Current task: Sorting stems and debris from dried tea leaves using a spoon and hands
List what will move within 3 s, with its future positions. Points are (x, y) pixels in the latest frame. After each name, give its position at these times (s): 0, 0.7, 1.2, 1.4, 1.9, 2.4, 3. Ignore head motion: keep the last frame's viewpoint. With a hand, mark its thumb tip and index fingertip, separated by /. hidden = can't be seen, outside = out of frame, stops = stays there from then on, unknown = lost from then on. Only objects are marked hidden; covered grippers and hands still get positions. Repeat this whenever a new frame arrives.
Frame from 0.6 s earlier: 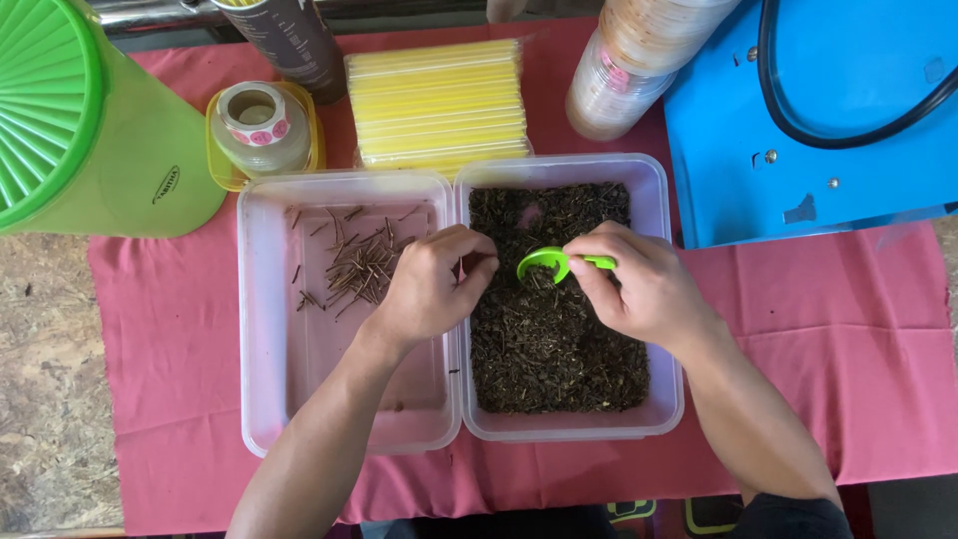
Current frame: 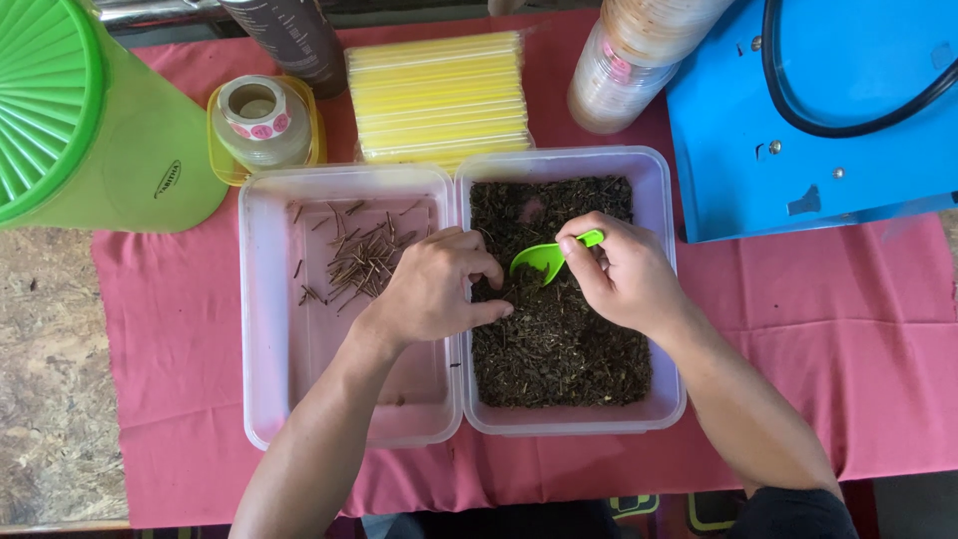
green plastic spoon: (552, 256) (565, 257) (581, 270) (578, 271) (566, 264) (573, 258) (568, 273)
left hand: (507, 305)/(496, 286) (501, 276)/(500, 279) (499, 276)/(501, 276) (499, 273)/(498, 272) stops
right hand: (569, 236)/(557, 243) (584, 255)/(571, 257) (601, 235)/(599, 260) (599, 233)/(594, 257) (582, 236)/(578, 253) (602, 224)/(595, 243) (584, 231)/(581, 253)

